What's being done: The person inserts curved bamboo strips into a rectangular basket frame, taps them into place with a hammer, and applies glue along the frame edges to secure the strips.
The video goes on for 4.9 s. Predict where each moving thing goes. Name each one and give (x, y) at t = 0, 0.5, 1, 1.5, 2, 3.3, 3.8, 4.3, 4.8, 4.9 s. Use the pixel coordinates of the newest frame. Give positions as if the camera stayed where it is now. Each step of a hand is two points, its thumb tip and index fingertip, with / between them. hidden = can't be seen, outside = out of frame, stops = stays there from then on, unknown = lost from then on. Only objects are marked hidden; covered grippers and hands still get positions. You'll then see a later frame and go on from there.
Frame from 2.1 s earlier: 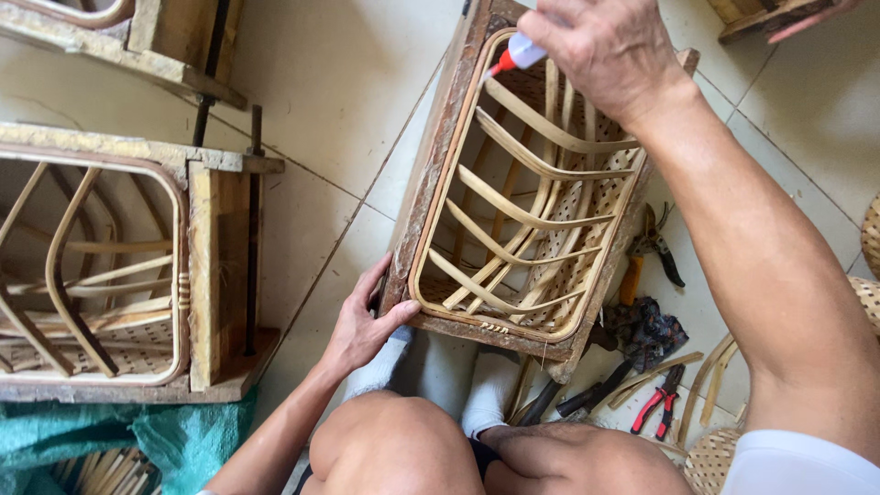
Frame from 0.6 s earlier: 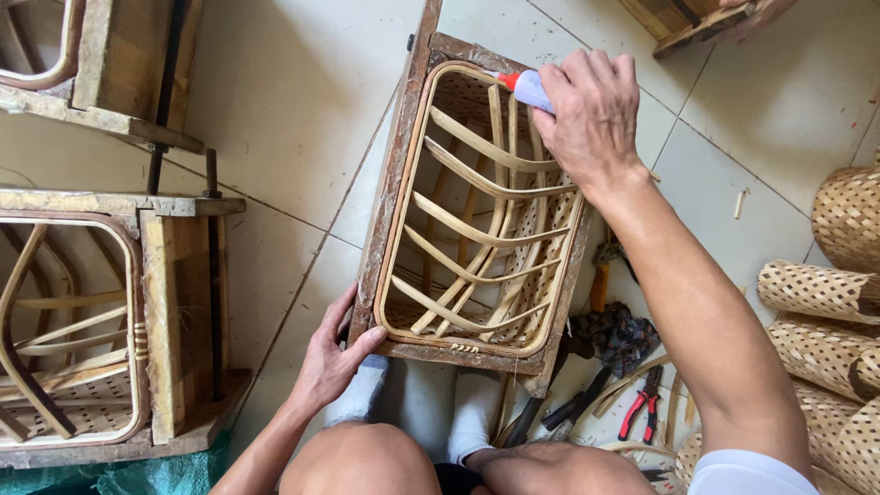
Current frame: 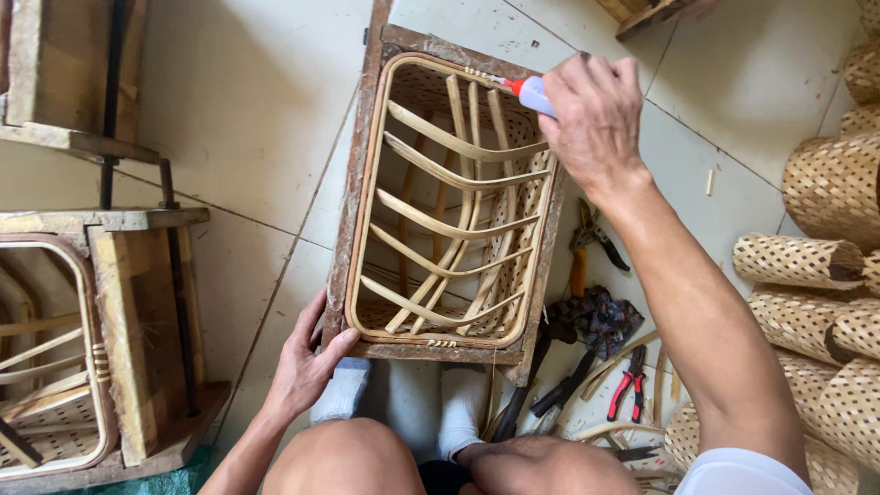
small white glue bottle with red nozzle: (536, 95) (569, 102) (612, 174) (568, 200) (556, 248) (529, 387) (533, 369) (553, 358) (503, 375) (495, 375)
left hand: (353, 334)/(328, 287) (352, 332)/(326, 288) (352, 324)/(325, 282) (341, 320)/(323, 283) (340, 321)/(319, 283) (332, 329)/(304, 291) (360, 352)/(309, 293) stops
right hand: (551, 107)/(556, 93) (574, 117)/(585, 101) (605, 186)/(604, 180) (579, 192)/(560, 192) (567, 241)/(546, 242) (526, 392)/(520, 375) (533, 375)/(540, 351) (553, 360)/(563, 341) (502, 384)/(510, 356) (496, 386)/(501, 357)

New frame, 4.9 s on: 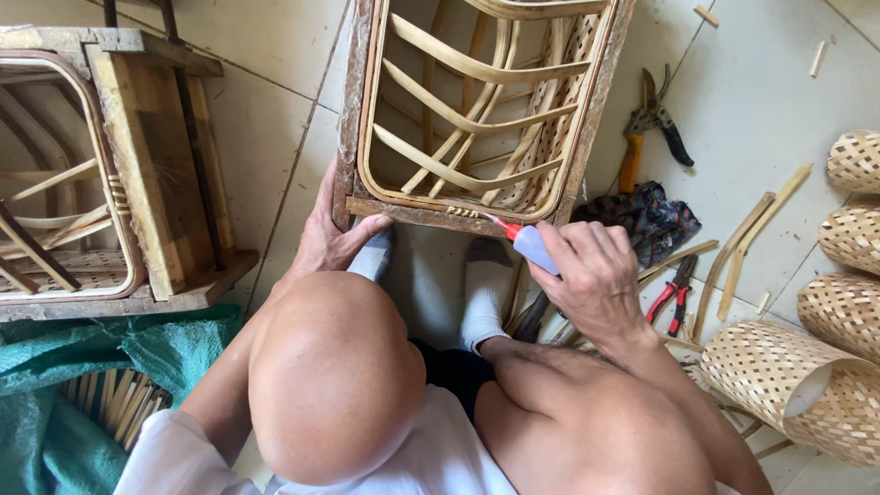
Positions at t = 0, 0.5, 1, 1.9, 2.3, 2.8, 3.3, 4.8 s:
small white glue bottle with red nozzle: (533, 247) (497, 241) (463, 230) (455, 130) (403, 105) (422, 15) outside outside
left hand: (389, 220)/(345, 152) (382, 219)/(336, 150) (383, 217)/(337, 150) (374, 206)/(345, 155) (367, 194)/(341, 154) (370, 193)/(344, 154) stops
right hand: (534, 262)/(541, 225) (504, 259)/(505, 217) (478, 251)/(472, 208) (466, 142)/(447, 102) (410, 97)/(390, 75) (425, 3)/outside outside outside

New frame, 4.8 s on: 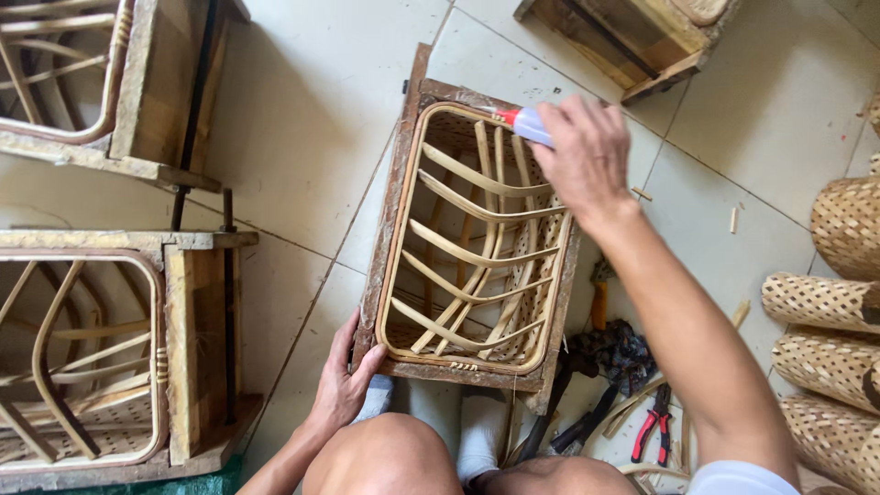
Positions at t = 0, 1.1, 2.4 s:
small white glue bottle with red nozzle: (532, 125) (661, 280) (642, 161)
left hand: (381, 348)/(359, 310) (334, 348)/(321, 333) (331, 374)/(320, 389)
right hand: (533, 135)/(540, 115) (654, 286)/(648, 272) (638, 175)/(652, 158)

